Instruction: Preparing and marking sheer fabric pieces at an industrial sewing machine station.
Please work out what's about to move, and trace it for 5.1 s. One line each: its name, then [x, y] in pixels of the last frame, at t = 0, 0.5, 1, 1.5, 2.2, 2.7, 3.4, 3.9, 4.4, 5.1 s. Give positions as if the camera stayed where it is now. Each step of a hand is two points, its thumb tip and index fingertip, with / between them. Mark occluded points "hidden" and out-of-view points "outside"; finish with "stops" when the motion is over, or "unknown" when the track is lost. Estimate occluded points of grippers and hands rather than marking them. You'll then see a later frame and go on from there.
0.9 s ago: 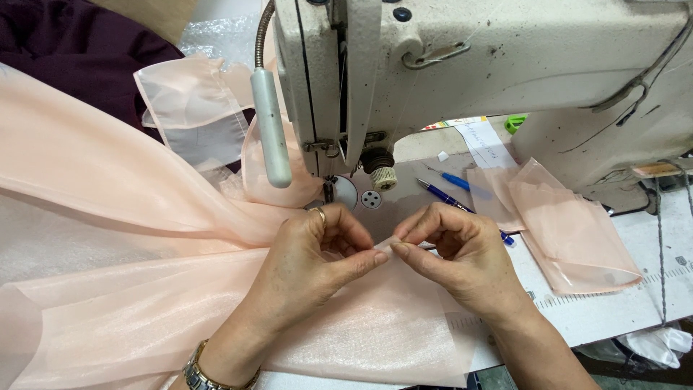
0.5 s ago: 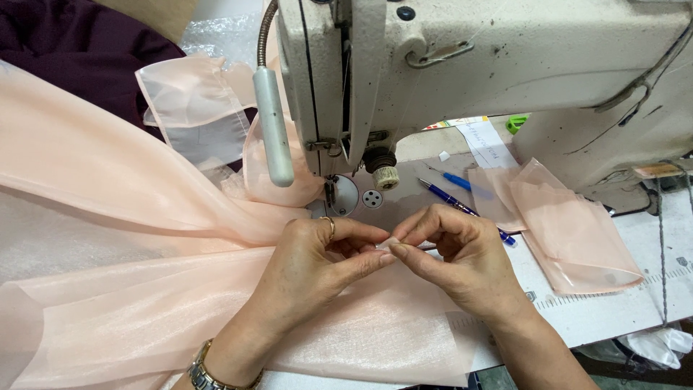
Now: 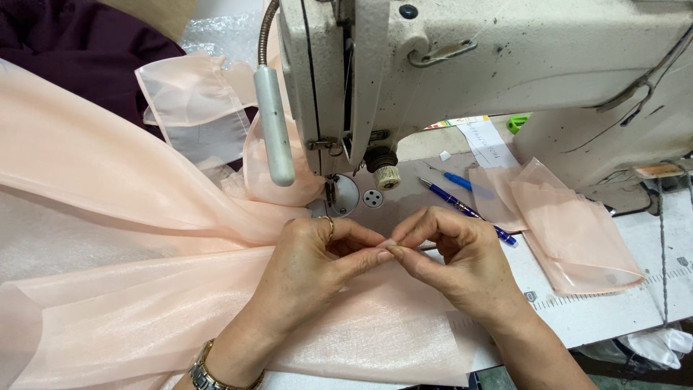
large sheer peach fabric: [184, 265] [184, 266] [175, 264] [186, 270] [103, 308] [121, 275] [139, 263] [139, 260] [141, 260] [150, 249]
left hand: [393, 254]/[390, 248] [390, 252]/[389, 250] [333, 235]/[335, 227] [182, 209]/[173, 200] [71, 267]/[67, 261] [157, 301]/[158, 292] [179, 297]/[178, 295] [186, 294]/[184, 290] [175, 299]/[172, 295] [193, 276]/[192, 281]
right hand: [390, 253]/[405, 259] [390, 254]/[405, 257] [390, 280]/[381, 269] [392, 294]/[386, 287] [436, 307]/[434, 291] [428, 332]/[424, 317] [429, 301]/[424, 268] [429, 271]/[426, 272] [433, 257]/[428, 256] [422, 253]/[417, 257]

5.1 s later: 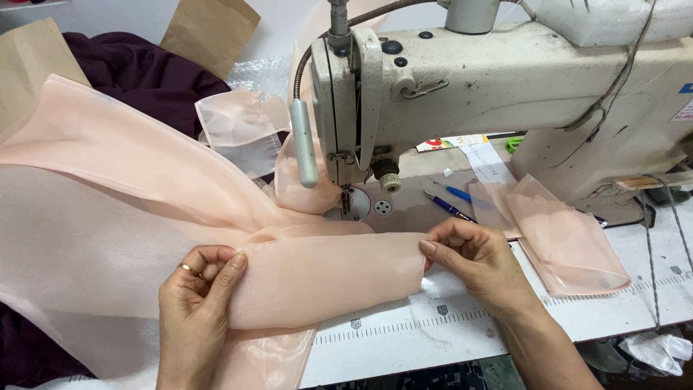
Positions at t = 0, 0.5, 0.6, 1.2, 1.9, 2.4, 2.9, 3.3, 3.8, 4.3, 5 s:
large sheer peach fabric: [211, 233] [217, 238] [227, 244] [244, 237] [247, 234] [244, 237] [239, 239] [218, 234] stops
dark blue pen: [455, 212] [455, 212] [455, 212] [455, 212] [455, 212] [455, 212] [460, 209] [481, 248] [503, 237] [482, 235] [478, 235]
small folded peach fabric pieces: [557, 236] [557, 236] [557, 236] [557, 236] [557, 236] [557, 236] [565, 237] [545, 262] stops
left hand: [239, 259]/[237, 263] [296, 273]/[298, 254] [367, 277]/[367, 242] [419, 250]/[421, 250] [414, 254]/[413, 260] [412, 262]/[411, 267] [406, 249]/[400, 255] [399, 240]/[391, 247] [395, 235]/[391, 240] stops
right hand: [423, 246]/[419, 250] [418, 247]/[416, 254] [415, 249]/[416, 258] [415, 250]/[414, 257] [409, 256]/[414, 264] [413, 255]/[414, 270] [455, 218]/[462, 210] [468, 228]/[450, 212] [473, 228]/[438, 214] [439, 240]/[423, 231] [439, 241]/[425, 232]

